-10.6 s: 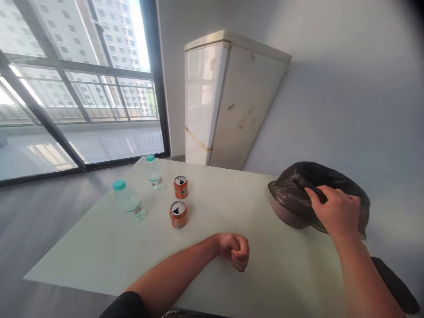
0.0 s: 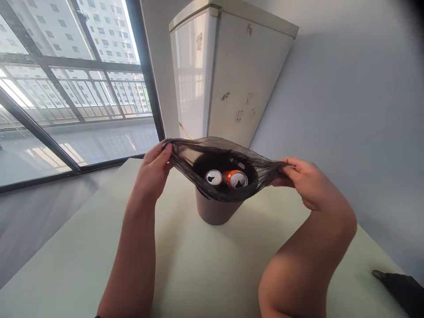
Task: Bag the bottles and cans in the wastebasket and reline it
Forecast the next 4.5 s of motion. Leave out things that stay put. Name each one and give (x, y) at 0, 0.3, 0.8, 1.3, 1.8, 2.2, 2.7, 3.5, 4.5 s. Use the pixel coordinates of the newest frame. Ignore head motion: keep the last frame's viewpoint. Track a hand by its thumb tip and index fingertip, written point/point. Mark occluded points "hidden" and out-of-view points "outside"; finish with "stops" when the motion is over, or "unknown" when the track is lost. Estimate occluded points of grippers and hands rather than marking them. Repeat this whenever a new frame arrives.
black trash bag: (224, 170) (225, 171) (227, 182) (223, 188) (231, 189) (225, 194) (222, 201) (219, 192) (218, 180)
left hand: (176, 143)/(182, 148) (140, 132)/(152, 144) (188, 151)/(197, 158) (217, 163)/(213, 165) (235, 179)/(232, 180) (219, 163)/(220, 161) (226, 167)/(225, 167) (220, 169)/(220, 180) (193, 163)/(197, 161)
right hand: (275, 168)/(272, 171) (304, 152)/(302, 150) (276, 146)/(266, 153) (224, 188)/(221, 198) (241, 161)/(250, 150) (216, 178)/(224, 159) (216, 174)/(219, 179) (228, 177)/(224, 178) (238, 162)/(243, 177)

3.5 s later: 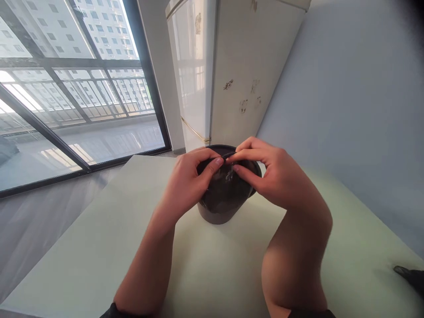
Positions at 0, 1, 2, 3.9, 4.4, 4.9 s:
mauve plastic wastebasket: (220, 198) (220, 198) (220, 198) (213, 190) stops
black trash bag: (224, 184) (221, 172) (217, 174) hidden (331, 212) (335, 228)
black trash bag: (412, 279) (412, 279) (412, 279) (412, 279) (412, 279) (409, 317)
left hand: (224, 160)/(224, 172) (195, 156)/(200, 153) (209, 157)/(216, 153) (199, 151)/(200, 152) (205, 158)/(203, 158) (205, 158)/(203, 157)
right hand: (233, 168)/(229, 169) (243, 152)/(249, 168) (220, 162)/(214, 149) outside (367, 213)/(373, 211) (399, 293)/(395, 291)

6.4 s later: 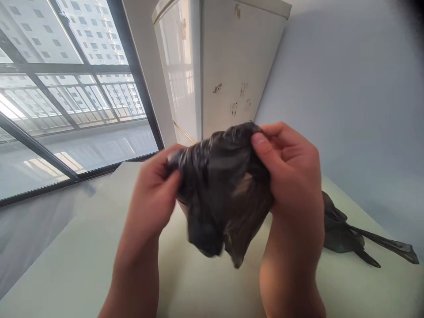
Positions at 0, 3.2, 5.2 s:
black trash bag: (222, 185) (177, 222) (177, 178)
left hand: (202, 166)/(203, 166) (158, 141)/(175, 180) (196, 181)/(201, 167)
right hand: (251, 133)/(251, 141) (224, 231)/(198, 231) unknown

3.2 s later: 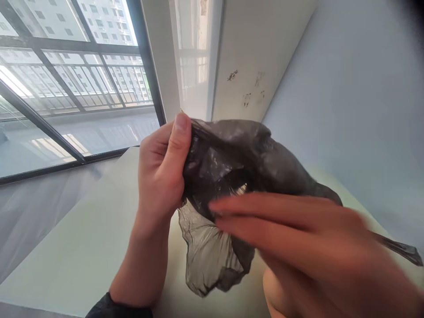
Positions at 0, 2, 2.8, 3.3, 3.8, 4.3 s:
black trash bag: (229, 190) (227, 154) (216, 167) (212, 175) (210, 167) (202, 168)
left hand: (191, 113)/(200, 160) (211, 167)/(217, 153) (169, 164)/(179, 161) (175, 172)/(174, 171) (182, 164)/(180, 161) (170, 168)/(166, 180)

